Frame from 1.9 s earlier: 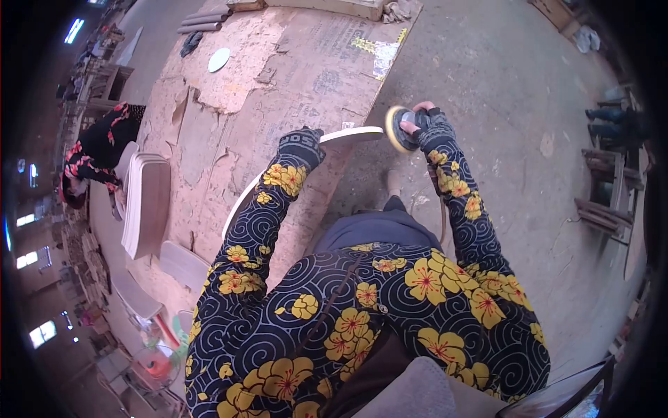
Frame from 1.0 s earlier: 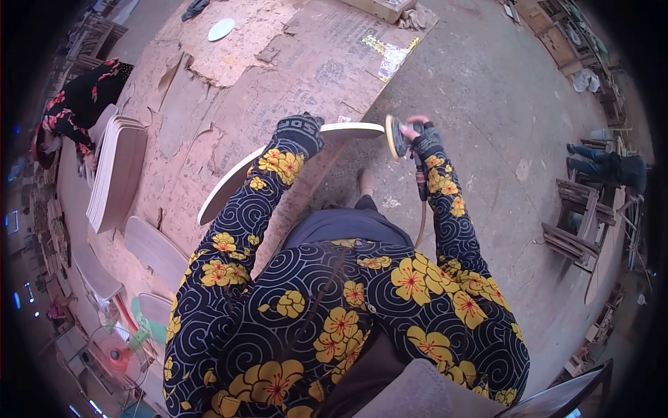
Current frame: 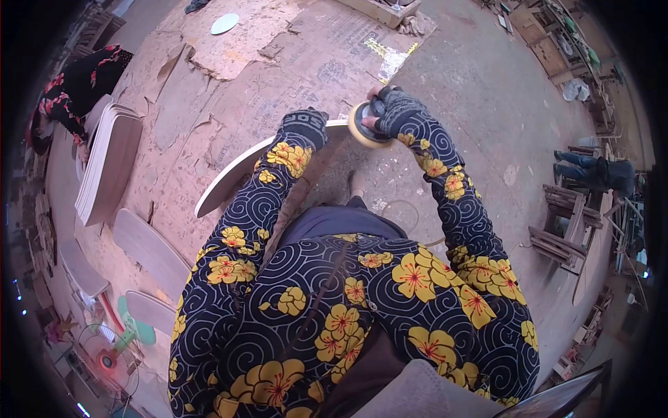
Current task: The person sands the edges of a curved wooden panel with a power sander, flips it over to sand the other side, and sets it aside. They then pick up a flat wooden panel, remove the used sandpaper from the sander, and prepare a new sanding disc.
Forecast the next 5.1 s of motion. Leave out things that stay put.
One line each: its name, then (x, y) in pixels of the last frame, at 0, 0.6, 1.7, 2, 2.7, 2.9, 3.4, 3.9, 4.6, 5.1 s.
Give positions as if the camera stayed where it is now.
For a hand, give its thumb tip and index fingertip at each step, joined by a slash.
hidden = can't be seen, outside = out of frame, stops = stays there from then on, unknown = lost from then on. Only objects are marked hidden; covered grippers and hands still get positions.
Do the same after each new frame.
power sander with yellow pad: (372, 123) (396, 144) (399, 132) (389, 139) (399, 125) (397, 132) (398, 128) (362, 121) (398, 137) (385, 126)
curved wooden panel: (269, 147) (269, 146) (329, 126) (328, 125) (329, 125) (328, 123) (327, 124) (264, 149) (271, 147) (269, 145)
right hand: (372, 122)/(379, 101) (393, 132)/(399, 127) (396, 126)/(399, 118) (388, 126)/(390, 123) (400, 119)/(402, 108) (398, 121)/(398, 113) (396, 119)/(398, 111) (360, 123)/(361, 97) (395, 127)/(394, 122) (386, 127)/(392, 104)

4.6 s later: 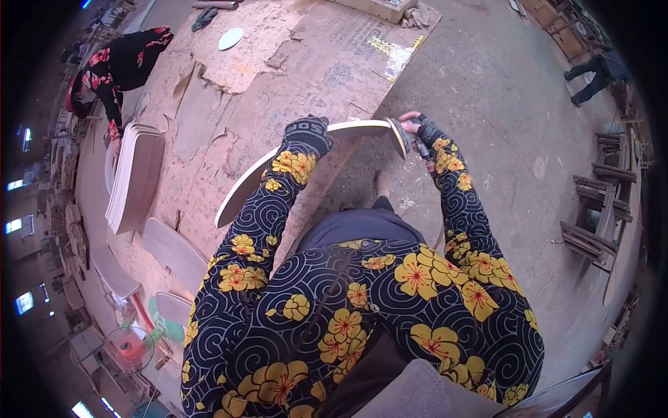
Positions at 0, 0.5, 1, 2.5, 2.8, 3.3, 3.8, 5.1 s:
power sander with yellow pad: (406, 136) (384, 126) (401, 129) (402, 138) (430, 137) (417, 106) (397, 114) (411, 80)
curved wooden panel: (279, 156) (277, 153) (279, 153) (332, 146) (320, 116) (300, 134) hidden (299, 134)
left hand: (329, 138)/(322, 125) (329, 138)/(322, 123) (329, 136)/(323, 124) (334, 151)/(331, 137) (316, 129)/(316, 105) (336, 148)/(329, 122) unknown
right hand: (401, 125)/(401, 120) (384, 127)/(388, 102) (397, 128)/(408, 113) (401, 130)/(403, 123) (428, 132)/(435, 123) (417, 109)/(422, 89) (398, 118)/(398, 95) (427, 55)/(399, 60)

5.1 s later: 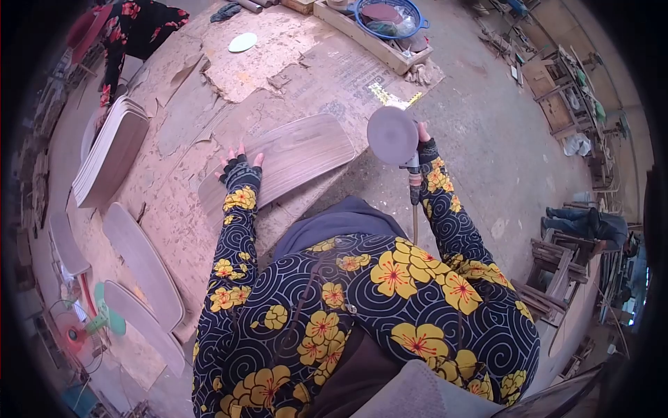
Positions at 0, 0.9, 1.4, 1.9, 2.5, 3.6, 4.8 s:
power sander with yellow pad: (399, 140) (357, 101) (347, 85) (345, 86) (345, 86) (345, 86) (336, 94)
curved wooden panel: (280, 162) (241, 170) stops
sanding disc with blue-printed back: (391, 135) (350, 109) (336, 89) (335, 91) (335, 91) (335, 91) hidden
left hand: (261, 157)/(239, 145) (300, 160)/(284, 140) (293, 162)/(273, 146) unknown
right hand: (420, 121)/(393, 119) (355, 96)/(352, 85) (340, 75)/(335, 71) (354, 22)/(358, 17) (366, 7)/(370, 5) (284, 143)/(278, 137) (339, 90)/(339, 89)

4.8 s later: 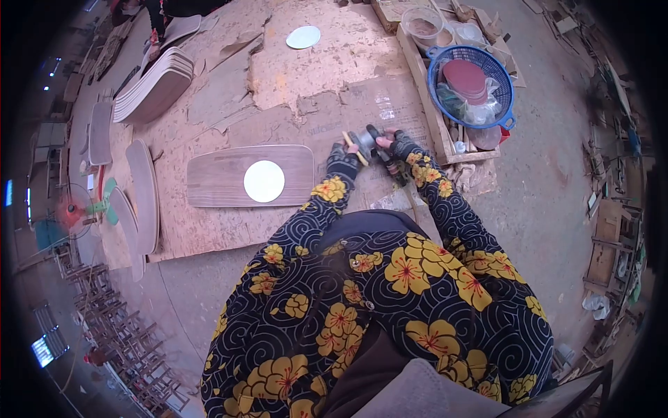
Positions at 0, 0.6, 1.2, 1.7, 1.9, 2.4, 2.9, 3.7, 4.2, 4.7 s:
power sander with yellow pad: (368, 144) (327, 171) (313, 215) (306, 237) (307, 236) (308, 238) (310, 239) (316, 236) (366, 186) (368, 188)
left hand: (356, 145)/(349, 139) (318, 161)/(323, 160) (299, 193)/(305, 194) (301, 221)/(302, 216) (294, 212)/(302, 214) (297, 216)/(300, 218) (307, 216)/(308, 213) (319, 215)/(315, 209) (333, 199)/(326, 184) (330, 204)/(324, 192)
right hand: (375, 140)/(383, 131) (330, 184)/(343, 154) (324, 229)/(320, 204) (316, 250)/(312, 229) (319, 252)/(315, 229) (321, 253)/(313, 231) (324, 254)/(314, 234) (327, 247)/(322, 225) (369, 178)/(361, 165) (367, 177)/(360, 168)

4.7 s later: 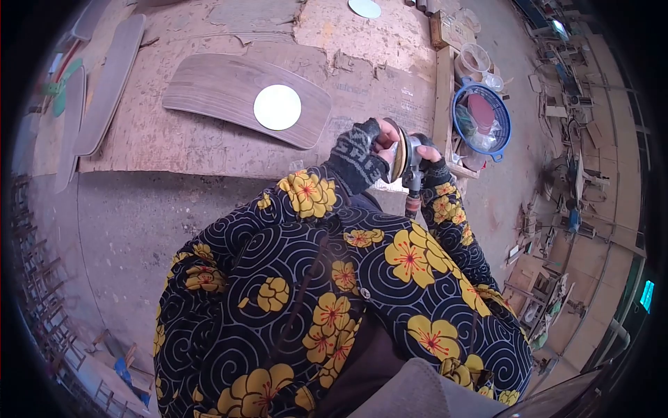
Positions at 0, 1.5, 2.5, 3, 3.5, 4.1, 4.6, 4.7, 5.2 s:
power sander with yellow pad: (410, 157) (371, 190) (398, 153) (402, 146) (387, 148) (377, 175) (391, 162) (389, 163) (398, 167)
sanding disc with blue-printed back: (395, 149) hidden (378, 154) (376, 140) hidden hidden hidden hidden (363, 134)
left hand: (394, 153)/(393, 139) (343, 168)/(336, 166) (380, 142)/(375, 139) (389, 154)/(380, 141) (343, 147)/(339, 139) (341, 163)/(336, 157) (362, 146)/(357, 143) (360, 140)/(358, 137) (360, 118)/(358, 120)
right hand: (421, 146)/(402, 136) (379, 205)/(383, 186) (411, 146)/(397, 145) (412, 141)/(410, 135) (382, 172)/(407, 143) (379, 198)/(395, 170) (390, 186)/(411, 156) (390, 186)/(411, 154) (407, 189)/(422, 155)

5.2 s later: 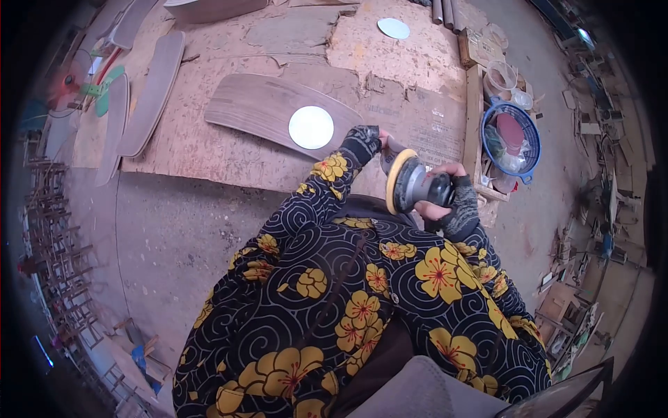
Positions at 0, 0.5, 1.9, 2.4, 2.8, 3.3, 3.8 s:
power sander with yellow pad: (415, 185) (469, 210) (432, 182) (433, 180) (432, 181) (423, 191) (425, 185)
sanding disc with blue-printed back: (391, 155) (340, 102) (277, 113) stops
left hand: (388, 140)/(387, 141) (325, 105)/(324, 105) (262, 129)/(255, 124) (341, 134)/(335, 124) (410, 192)/(420, 192) (412, 170)/(408, 168) (400, 161)/(399, 166)
right hand: (422, 205)/(438, 174) (496, 199)/(469, 180) (453, 169)/(429, 164) (458, 170)/(437, 163) (459, 171)/(435, 162) (442, 177)/(419, 173) (436, 192)/(438, 168)

